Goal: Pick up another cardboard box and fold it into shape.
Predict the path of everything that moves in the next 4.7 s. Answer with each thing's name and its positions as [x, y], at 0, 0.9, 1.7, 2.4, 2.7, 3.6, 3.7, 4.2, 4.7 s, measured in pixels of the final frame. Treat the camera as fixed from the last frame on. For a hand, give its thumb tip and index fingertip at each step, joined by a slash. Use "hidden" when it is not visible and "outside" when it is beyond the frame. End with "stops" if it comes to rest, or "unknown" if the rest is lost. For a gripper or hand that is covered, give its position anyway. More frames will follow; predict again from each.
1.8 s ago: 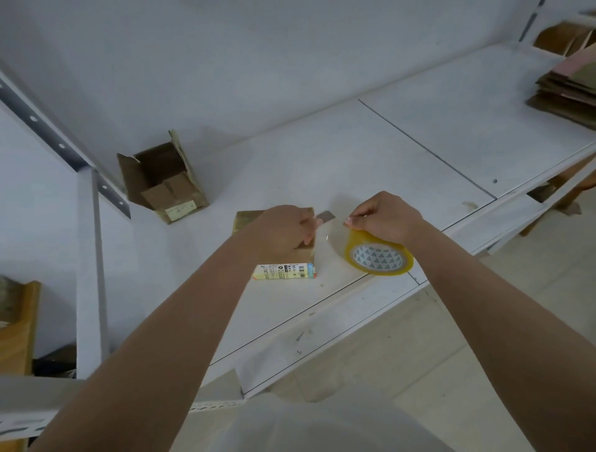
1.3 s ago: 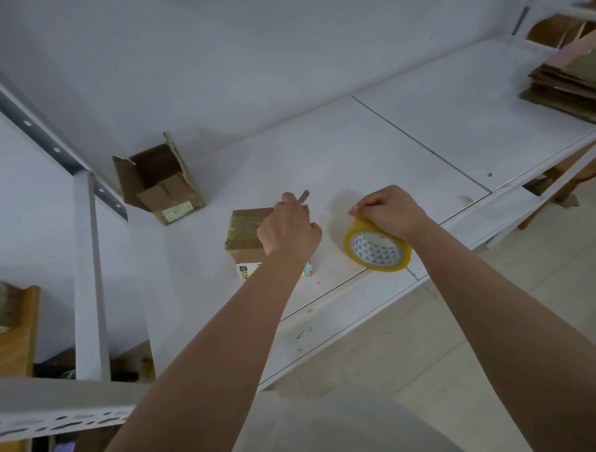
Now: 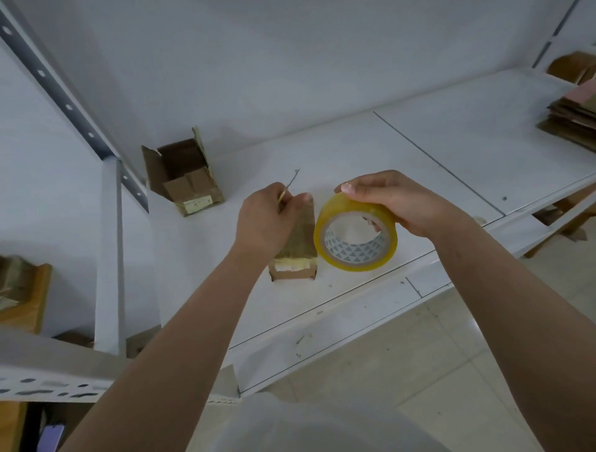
small taped cardboard box: [297, 242] [297, 242] [297, 242] [297, 242] [297, 242] [308, 226] [312, 241] [295, 228] [307, 222]
yellow tape roll: [356, 233] [366, 272] [366, 269] [389, 269] [397, 274] [396, 265] [397, 257] [398, 248] [384, 250]
yellow utility knife: [286, 189] [258, 256] [311, 217] [331, 245] [333, 243] [310, 229] [298, 228] [327, 236] [302, 200]
left hand: [305, 191]/[287, 211] [259, 249]/[256, 272] [310, 214]/[307, 243] [338, 235]/[312, 258] [337, 236]/[310, 256] [307, 238]/[298, 212] [293, 249]/[308, 219] [324, 253]/[329, 218] [334, 197]/[321, 214]
right hand: [343, 188]/[333, 195] [319, 243]/[340, 248] [333, 245]/[331, 247] [349, 238]/[346, 246] [357, 237]/[355, 243] [368, 224]/[366, 231] [376, 213]/[373, 222] [381, 201]/[376, 209] [347, 207]/[343, 214]

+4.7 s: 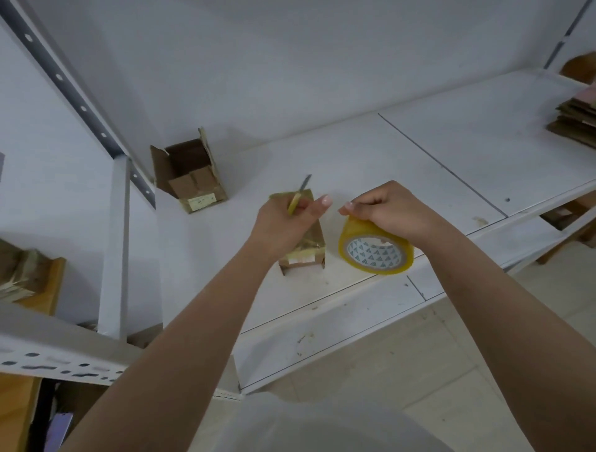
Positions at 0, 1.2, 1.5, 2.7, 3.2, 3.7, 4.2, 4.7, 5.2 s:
small taped cardboard box: [303, 235] [303, 235] [303, 235] [303, 235] [303, 235] [303, 235] [298, 209] stops
yellow tape roll: [376, 247] [367, 255] [367, 255] [395, 250] [401, 250] [396, 253] [408, 255] [407, 254] [388, 227]
yellow utility knife: [297, 197] [254, 254] [270, 257] [323, 215] [348, 224] [346, 230] [313, 193] [324, 198] [339, 187]
left hand: [328, 194]/[316, 211] [267, 245]/[263, 271] [275, 253]/[267, 271] [322, 212]/[312, 238] [348, 218]/[325, 238] [344, 224]/[325, 243] [318, 218]/[303, 208] [321, 244]/[304, 206] [373, 188]/[352, 206]
right hand: [341, 204]/[337, 211] [325, 237]/[345, 236] [328, 236]/[343, 236] [351, 232]/[355, 236] [362, 225]/[361, 232] [357, 223]/[354, 227] [375, 221]/[372, 228] [375, 220]/[370, 226] [365, 188]/[356, 194]

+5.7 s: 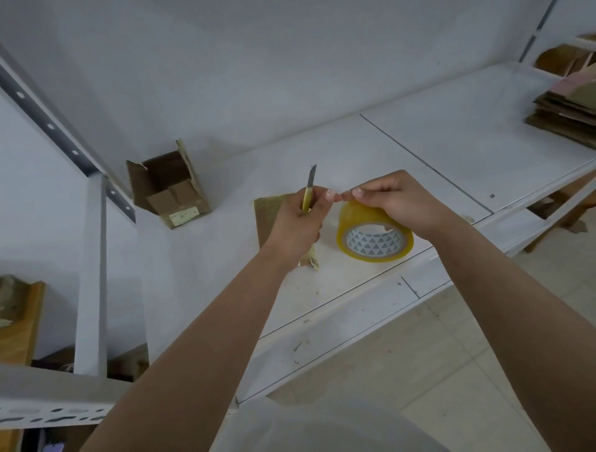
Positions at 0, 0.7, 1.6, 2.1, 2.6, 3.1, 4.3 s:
small taped cardboard box: [276, 226] [276, 226] [276, 226] [264, 233] [266, 234] [268, 232] [267, 250]
yellow tape roll: [374, 233] [372, 242] [377, 226] [355, 232] stops
yellow utility knife: [308, 193] [321, 194] [210, 251] [200, 309] stops
left hand: [331, 189]/[338, 200] [340, 198]/[340, 210] [217, 250]/[209, 263] [257, 247]/[256, 231] [276, 269]/[271, 244] [261, 266]/[264, 240] [277, 235]/[275, 222]
right hand: [352, 190]/[340, 194] [349, 195]/[338, 202] [366, 238]/[365, 219] [294, 241]/[284, 217] [291, 270]/[287, 229] [306, 256]/[298, 227] [300, 240]/[290, 221]

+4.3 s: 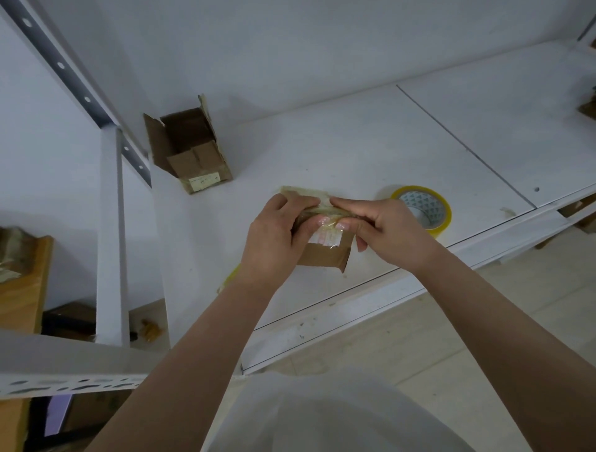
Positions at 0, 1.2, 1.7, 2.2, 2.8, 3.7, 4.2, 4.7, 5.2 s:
small taped cardboard box: [319, 231] [326, 247] [327, 249] [312, 204] [325, 211] [311, 225] [313, 224] [315, 223] [314, 219]
left hand: [317, 213]/[314, 198] [307, 203]/[320, 192] [315, 206]/[323, 201] [307, 178]/[294, 188] [335, 235]/[314, 171] [314, 248]/[316, 231] [311, 253]/[311, 233] [309, 254]/[281, 238] [268, 214]/[277, 219]
right hand: [338, 220]/[328, 198] [342, 203]/[327, 194] [339, 204]/[330, 198] [320, 241]/[318, 199] [402, 180]/[408, 182] [328, 239]/[327, 216] [330, 254]/[330, 224] [321, 251]/[325, 208] [338, 223]/[341, 188]

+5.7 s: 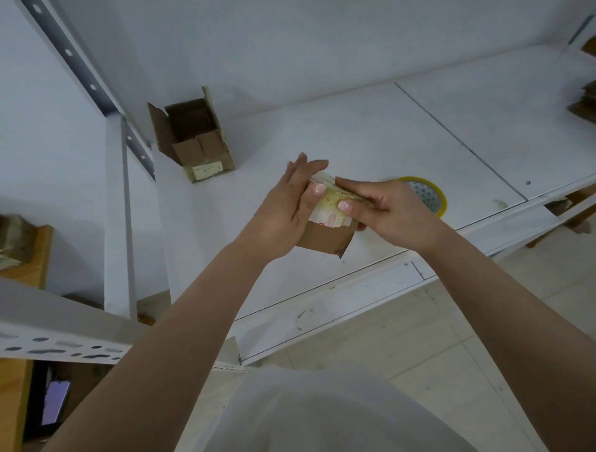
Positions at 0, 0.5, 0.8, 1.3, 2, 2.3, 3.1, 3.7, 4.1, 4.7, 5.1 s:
small taped cardboard box: [330, 215] [331, 209] [332, 206] [340, 196] [346, 201] [341, 211] [317, 209] [309, 204] [304, 183] [291, 173] [292, 165]
open brown cardboard box with label: [192, 137] [192, 137] [192, 137] [192, 137] [192, 137] [192, 137] [192, 137] [192, 137] [192, 137] [192, 137] [187, 123]
left hand: [320, 183]/[324, 164] [318, 186]/[319, 175] [314, 179]/[312, 173] [312, 162]/[320, 168] [323, 168]/[325, 170] [332, 179]/[334, 163] [316, 231]/[319, 219] [336, 222]/[320, 181] [275, 181]/[275, 158] [278, 169]/[270, 167] [225, 137]/[214, 114]
right hand: [342, 202]/[335, 175] [343, 193]/[349, 173] [355, 175]/[372, 200] [392, 150]/[366, 158] [374, 157]/[361, 166] [360, 174]/[345, 170] [339, 220]/[328, 206] [367, 205]/[358, 209] [321, 212]/[310, 214] [314, 171]/[312, 151] [309, 156]/[311, 146]

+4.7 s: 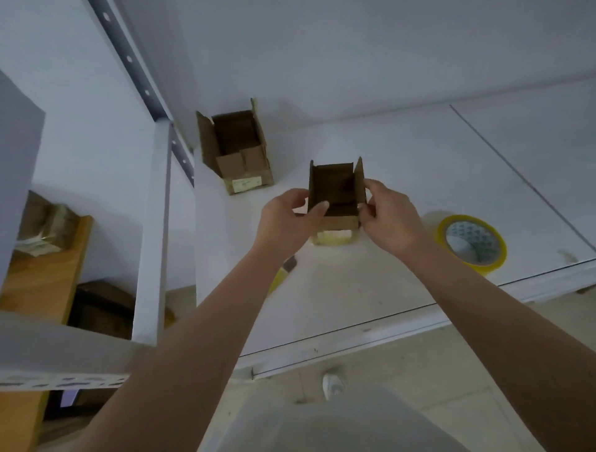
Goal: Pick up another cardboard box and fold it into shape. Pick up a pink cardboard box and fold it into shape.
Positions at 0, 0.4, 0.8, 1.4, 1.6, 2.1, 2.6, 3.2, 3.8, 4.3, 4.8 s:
small taped cardboard box: [335, 201] [335, 190] [306, 160] [297, 153] [298, 155] [301, 154] [301, 154] hidden hidden hidden hidden
open brown cardboard box with label: [236, 149] [233, 137] [246, 155] [248, 156] [245, 156] [243, 158] [243, 158] hidden hidden hidden hidden
left hand: [322, 197]/[312, 192] [271, 157]/[262, 132] [238, 167]/[252, 163] [236, 165]/[249, 156] [238, 167]/[246, 151] [307, 171]/[310, 173] [501, 219]/[504, 200] outside outside outside outside
right hand: [359, 201]/[359, 179] [354, 182]/[357, 170] [322, 155]/[330, 142] [316, 166]/[311, 154] [318, 169]/[317, 150] [359, 193]/[360, 170] [549, 245]/[555, 222] outside outside outside outside

